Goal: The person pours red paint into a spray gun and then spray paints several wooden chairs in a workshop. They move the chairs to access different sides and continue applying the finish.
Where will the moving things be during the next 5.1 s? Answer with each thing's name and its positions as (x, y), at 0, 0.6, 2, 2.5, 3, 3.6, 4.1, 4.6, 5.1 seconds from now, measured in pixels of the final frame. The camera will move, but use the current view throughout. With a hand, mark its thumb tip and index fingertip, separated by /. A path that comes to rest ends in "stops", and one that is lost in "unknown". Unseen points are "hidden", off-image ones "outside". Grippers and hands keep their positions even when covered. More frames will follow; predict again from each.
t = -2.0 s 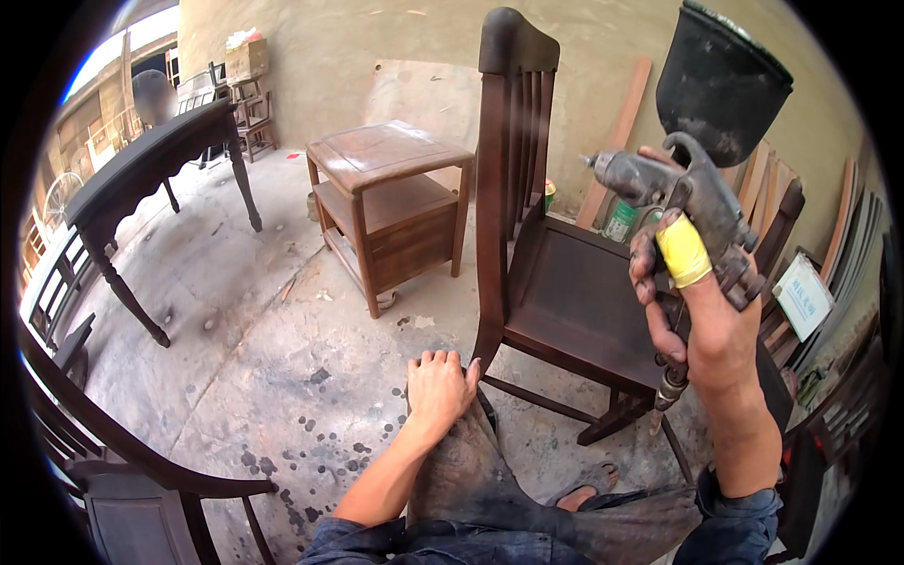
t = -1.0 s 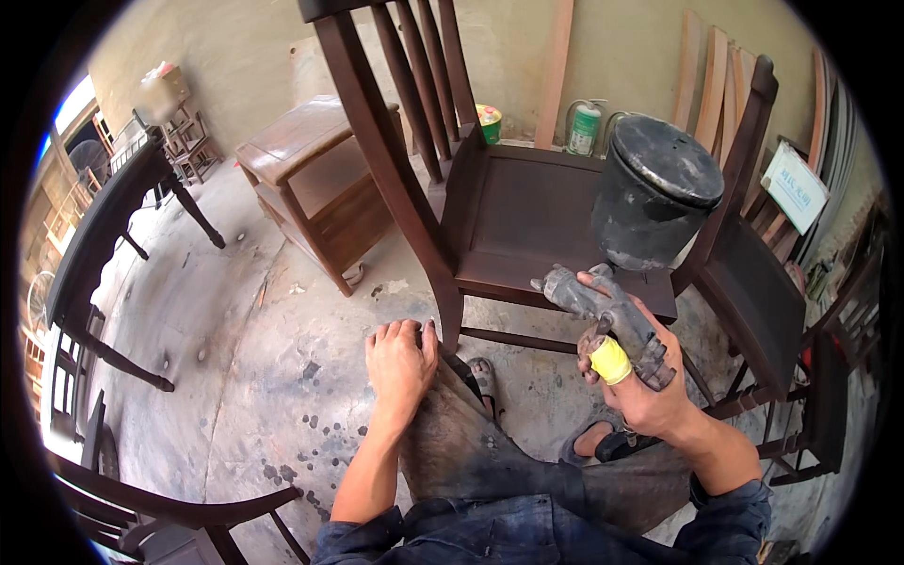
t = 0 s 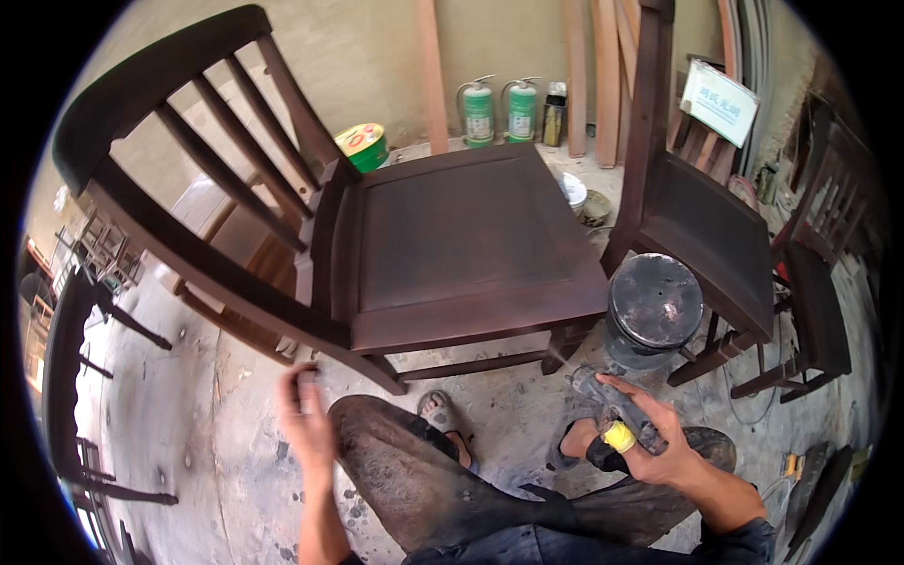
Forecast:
paint spray gun with black cup: (636, 364) (653, 383) (634, 364) (626, 361) (633, 373) (637, 366) (672, 315) (752, 248) (795, 122)
dark brown slat-back wooden chair: (388, 247) (389, 245) hidden hidden (432, 213) (394, 218) (389, 189) (402, 176) (382, 168)
right hand: (613, 436)/(607, 399) (621, 442)/(618, 403) (601, 410)/(607, 362) (596, 400)/(603, 358) (605, 410)/(614, 368) (605, 407)/(613, 367) (639, 367)/(647, 316) (719, 299)/(716, 243) (759, 172)/(744, 91)

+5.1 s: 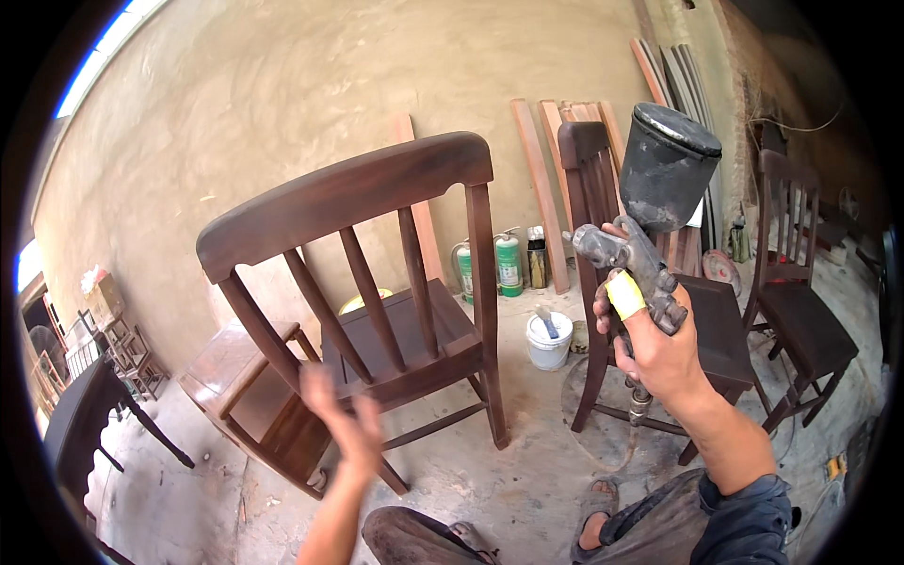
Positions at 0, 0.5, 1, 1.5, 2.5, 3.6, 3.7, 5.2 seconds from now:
paint spray gun with black cup: (643, 240) (635, 276) (630, 230) (629, 244) (628, 238) (619, 265) (616, 268) (495, 226)
left hand: (359, 394)/(325, 367) (510, 485)/(504, 470) (518, 488)/(513, 472) (524, 490)/(520, 473) (524, 490)/(518, 474) (527, 492)/(522, 475) (527, 492)/(522, 475) (529, 478)/(521, 463)
right hand: (617, 291)/(606, 239) (617, 326)/(597, 290) (608, 276)/(590, 236) (610, 289)/(594, 247) (613, 282)/(592, 244) (605, 313)/(587, 282) (605, 312)/(586, 280) (478, 286)/(464, 239)

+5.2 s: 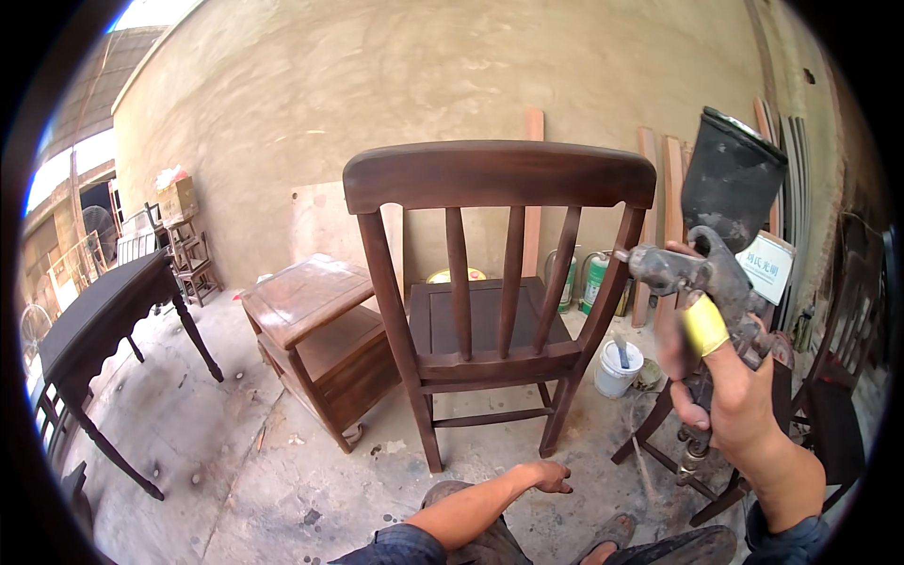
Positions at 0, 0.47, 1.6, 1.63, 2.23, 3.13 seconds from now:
paint spray gun with black cup: (713, 266) (601, 177) (648, 333) (644, 336) (643, 342) (608, 390)
right hand: (696, 309)/(676, 264) (573, 240)/(545, 194) (620, 375)/(614, 325) (618, 376)/(613, 327) (606, 382)/(612, 341) (576, 431)/(581, 397)

